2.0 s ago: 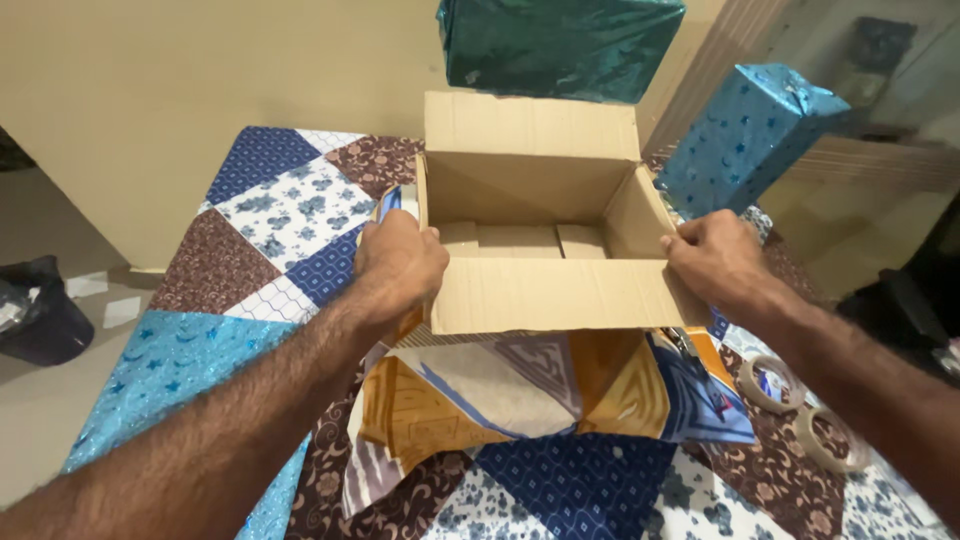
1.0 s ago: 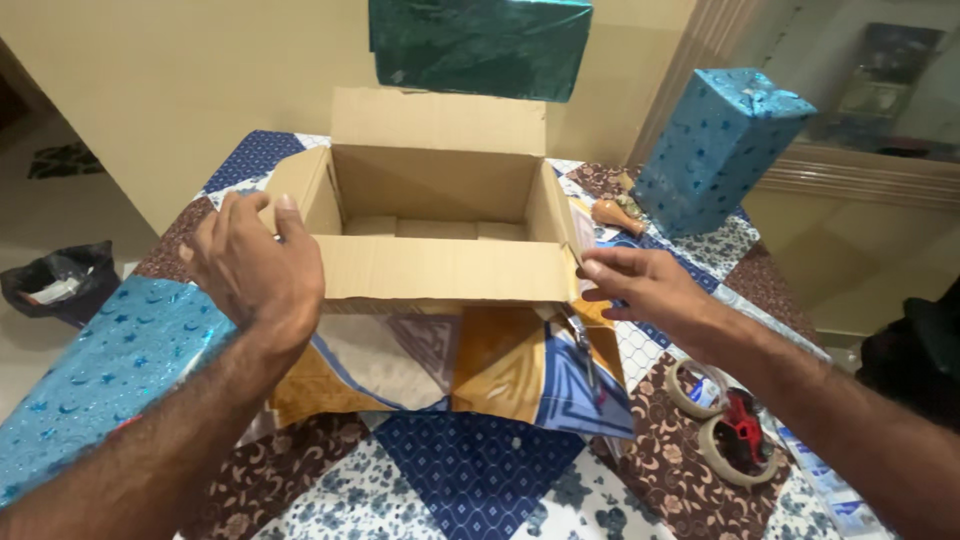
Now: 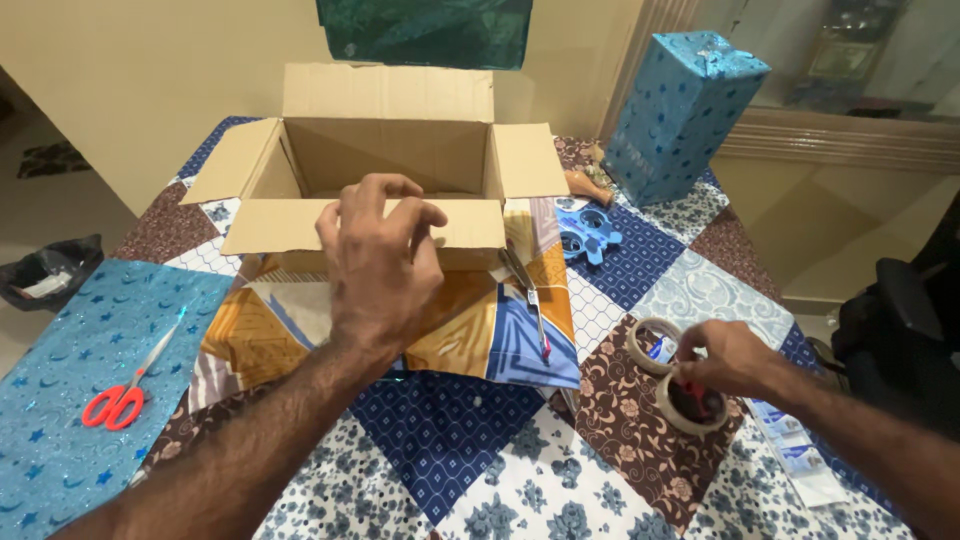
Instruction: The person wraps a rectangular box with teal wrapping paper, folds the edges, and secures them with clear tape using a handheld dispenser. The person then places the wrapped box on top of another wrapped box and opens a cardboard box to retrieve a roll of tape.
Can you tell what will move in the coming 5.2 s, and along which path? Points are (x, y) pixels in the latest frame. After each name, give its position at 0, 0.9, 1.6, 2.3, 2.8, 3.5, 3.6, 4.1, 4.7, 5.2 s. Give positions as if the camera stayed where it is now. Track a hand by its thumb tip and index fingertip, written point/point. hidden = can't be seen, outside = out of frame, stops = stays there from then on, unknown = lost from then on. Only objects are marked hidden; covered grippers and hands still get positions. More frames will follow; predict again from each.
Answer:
red and black toy truck: (693, 388) (698, 386) (614, 230) (570, 140) (541, 141) (529, 144) (526, 172) (457, 134) (405, 136) (374, 109)
scrap of clear tape: hidden hidden hidden hidden (580, 107) (590, 85) (611, 52) (555, 71) (533, 119) (541, 126)
left hand: (425, 235)/(437, 226) (495, 251)/(502, 254) (588, 236)/(587, 190) (580, 168)/(549, 120) (533, 186)/(522, 108) (480, 183)/(534, 122) (464, 196)/(523, 139) (431, 175)/(444, 104) (392, 164)/(389, 108) (356, 135)/(355, 81)
right hand: (686, 372)/(687, 365) (686, 385)/(686, 349) (651, 208)/(651, 195) (615, 144)/(612, 123) (604, 97)/(596, 78) (615, 43)/(609, 31) (636, 17)/(629, 1) (563, 65)/(556, 30) (544, 113)/(544, 113) (545, 122)/(549, 107)

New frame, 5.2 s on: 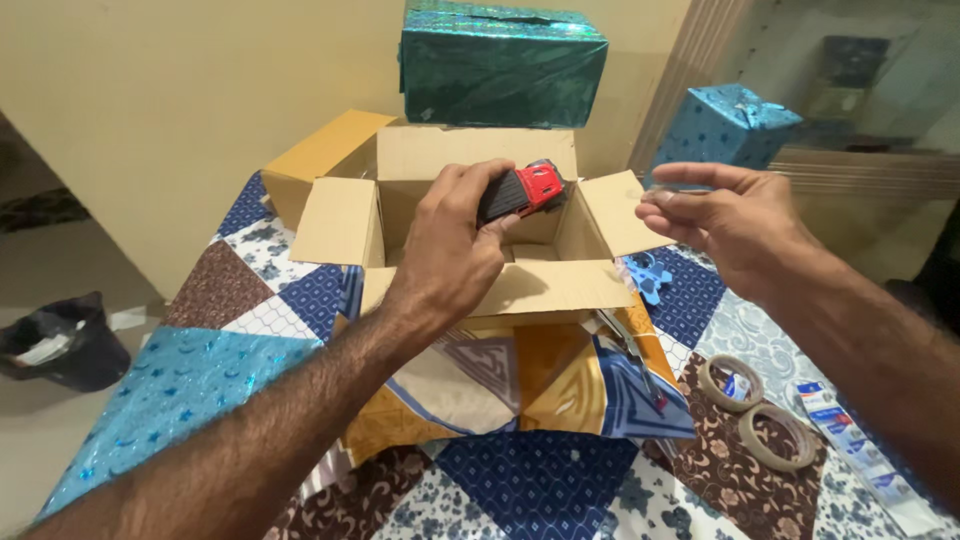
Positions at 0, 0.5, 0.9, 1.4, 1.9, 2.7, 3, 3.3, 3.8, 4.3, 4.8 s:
red and black toy truck: (522, 191) (494, 182) (484, 178) (481, 176) (486, 179) (487, 183) (493, 186) (506, 189) (592, 199) (646, 181) (549, 212)
scrap of clear tape: (655, 193) (627, 178) (611, 160) (633, 150) (656, 140) hidden hidden hidden hidden hidden hidden
left hand: (509, 216)/(508, 167) (481, 209)/(481, 156) (471, 207)/(472, 154) (471, 203)/(468, 149) (473, 206)/(474, 152) (473, 211)/(473, 157) (478, 214)/(481, 160) (494, 216)/(494, 161) (580, 224)/(581, 171) (634, 212)/(626, 163) (542, 233)/(538, 198)
right hand: (665, 191)/(660, 175) (636, 182)/(637, 172) (621, 164)/(620, 153) (630, 153)/(633, 153) (658, 127)/(639, 126) (633, 159)/(638, 168) (650, 196)/(648, 202) (750, 223)/(736, 197) outside (885, 281)/(871, 283) (737, 262)/(725, 259)

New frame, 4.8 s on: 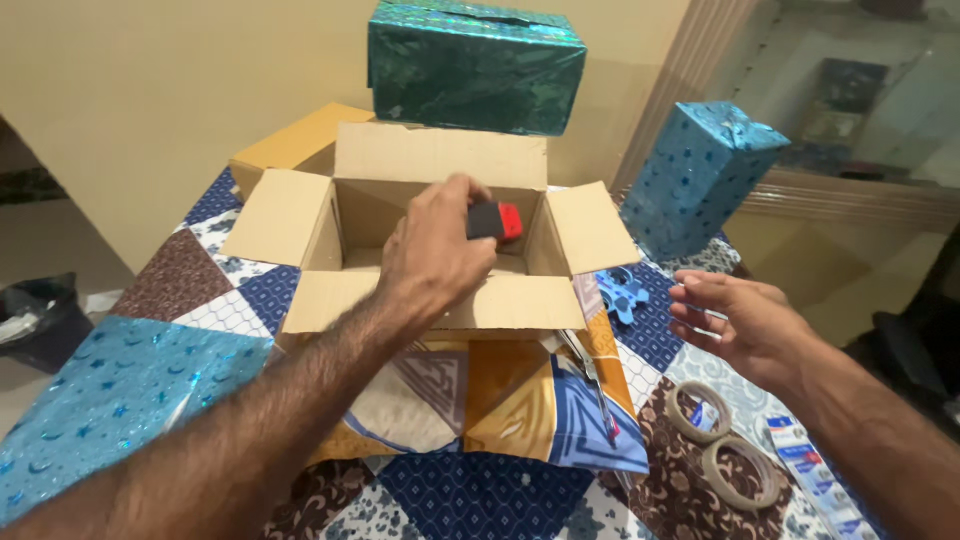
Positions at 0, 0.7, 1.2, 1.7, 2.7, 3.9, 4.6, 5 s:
left hand: (481, 241)/(481, 205) (381, 224)/(387, 214) (74, 300)/(84, 289) outside (61, 503)/(91, 467) (589, 496)/(596, 474) (717, 353)/(726, 352) (690, 383)/(697, 380)
right hand: (690, 284)/(680, 279) (667, 211)/(666, 196) (351, 273)/(340, 257) (145, 333)/(137, 312) (350, 533)/(382, 451) outside/(683, 489) (796, 373)/(785, 348) (695, 453)/(707, 451)

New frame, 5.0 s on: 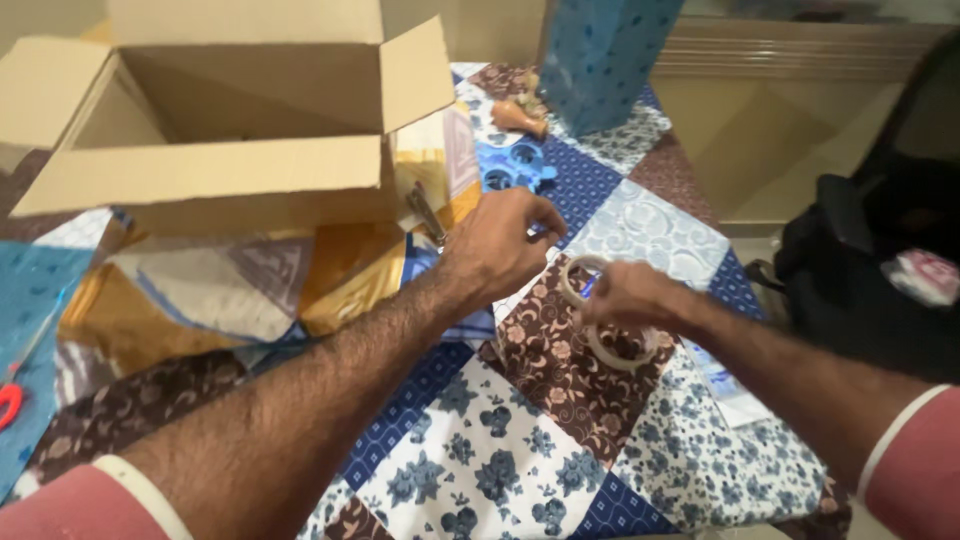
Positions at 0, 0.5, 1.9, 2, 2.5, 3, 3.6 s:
roll of clear tape: (621, 339) (622, 159) hidden hidden hidden hidden hidden
left hand: (546, 237)/(559, 236) (605, 163)/(582, 148) outside outside outside outside outside
right hand: (584, 321)/(600, 320) (600, 174)/(610, 147) outside outside outside outside outside

